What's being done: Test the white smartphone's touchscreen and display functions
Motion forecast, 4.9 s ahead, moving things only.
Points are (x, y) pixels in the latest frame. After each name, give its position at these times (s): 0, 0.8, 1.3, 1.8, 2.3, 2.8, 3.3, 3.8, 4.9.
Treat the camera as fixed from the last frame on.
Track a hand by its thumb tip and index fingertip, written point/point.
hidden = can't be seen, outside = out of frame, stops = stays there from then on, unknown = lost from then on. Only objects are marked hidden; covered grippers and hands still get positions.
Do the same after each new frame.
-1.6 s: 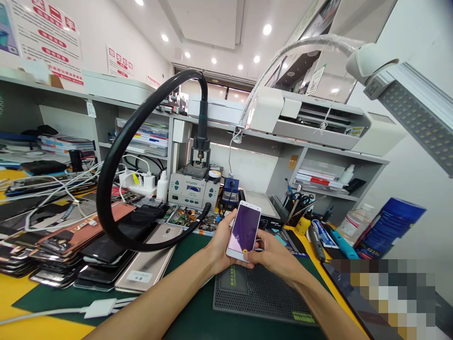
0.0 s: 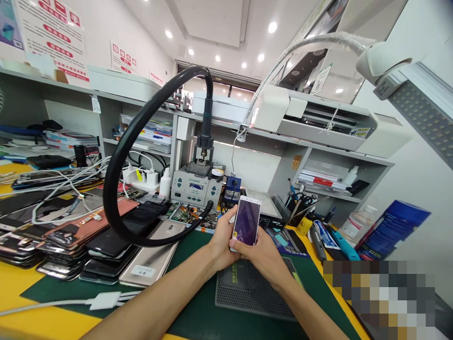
left hand: (240, 207)/(251, 227) (237, 206)/(259, 223) (238, 204)/(260, 220) (242, 208)/(261, 223) (245, 207)/(262, 220) (243, 206)/(258, 218) (245, 210)/(262, 225) stops
right hand: (233, 241)/(238, 231) (259, 253)/(251, 240) (261, 253)/(248, 234) (259, 244)/(247, 229) (257, 242)/(246, 227) (257, 245)/(250, 214) (258, 253)/(250, 216) (256, 240)/(249, 218) (258, 241)/(248, 222)

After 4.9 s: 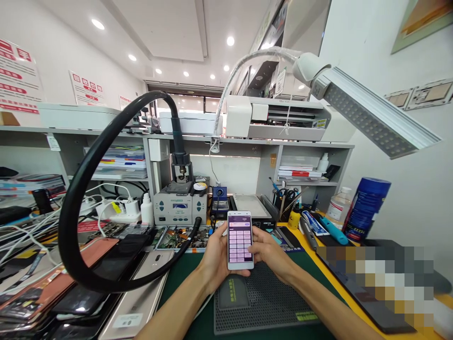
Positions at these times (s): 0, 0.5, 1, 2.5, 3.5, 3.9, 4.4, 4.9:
right hand: (248, 250)/(236, 231) (247, 249)/(238, 232) (247, 252)/(238, 232) (250, 224)/(240, 234) (245, 228)/(242, 238) (242, 253)/(237, 227) (234, 247)/(238, 237) (250, 243)/(240, 224)

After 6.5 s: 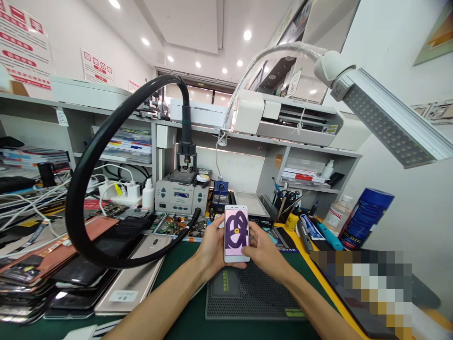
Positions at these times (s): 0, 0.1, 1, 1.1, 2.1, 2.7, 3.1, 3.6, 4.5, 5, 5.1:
right hand: (243, 252)/(236, 223) (243, 254)/(236, 223) (240, 250)/(235, 222) (240, 246)/(235, 223) (243, 238)/(236, 227) (244, 245)/(237, 228) (241, 246)/(236, 227) (243, 248)/(236, 227) (241, 231)/(238, 232) (241, 234)/(238, 232) (239, 238)/(237, 232)

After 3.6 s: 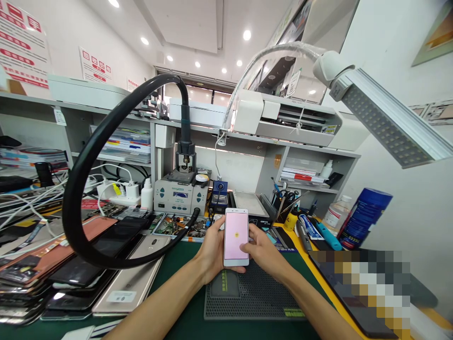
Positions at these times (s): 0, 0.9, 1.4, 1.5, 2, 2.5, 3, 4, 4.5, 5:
left hand: (228, 216)/(249, 232) (232, 217)/(250, 233) (232, 217)/(250, 235) (232, 217)/(249, 234) (233, 217)/(252, 235) (235, 217)/(253, 233) (237, 220)/(252, 238) (236, 221)/(251, 236) (233, 217)/(248, 233) (232, 216)/(248, 233)
right hand: (242, 248)/(235, 227) (240, 231)/(237, 232) (240, 234)/(237, 232) (238, 238)/(236, 232) (236, 239)/(238, 226) (242, 223)/(245, 214) (239, 226)/(241, 220) (244, 222)/(243, 220) (241, 247)/(239, 233) (243, 253)/(238, 237)

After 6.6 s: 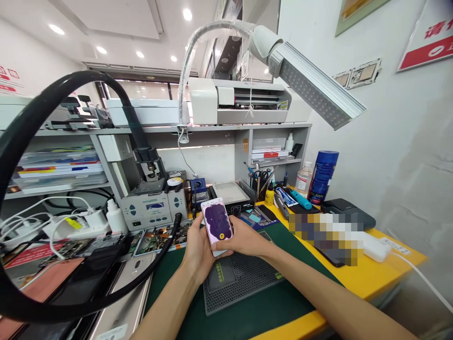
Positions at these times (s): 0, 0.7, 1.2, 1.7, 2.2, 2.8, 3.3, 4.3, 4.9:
white smartphone: (217, 227) (223, 227) (213, 222) (213, 221) (216, 223) (216, 223) (222, 227) (225, 229) (225, 231)
right hand: (215, 248)/(218, 227) (215, 233)/(216, 224) (230, 232)/(231, 218) (238, 212)/(237, 212) (230, 239)/(222, 224) (230, 235)/(221, 216) (233, 237)/(219, 217) (224, 229)/(219, 223) (223, 224)/(220, 225)

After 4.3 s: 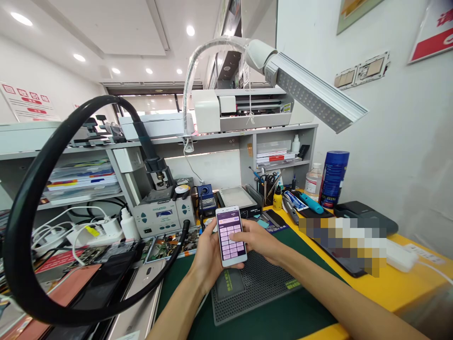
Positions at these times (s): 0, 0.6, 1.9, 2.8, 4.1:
right hand: (230, 236)/(226, 230) (229, 231)/(226, 232) (232, 227)/(228, 231) stops

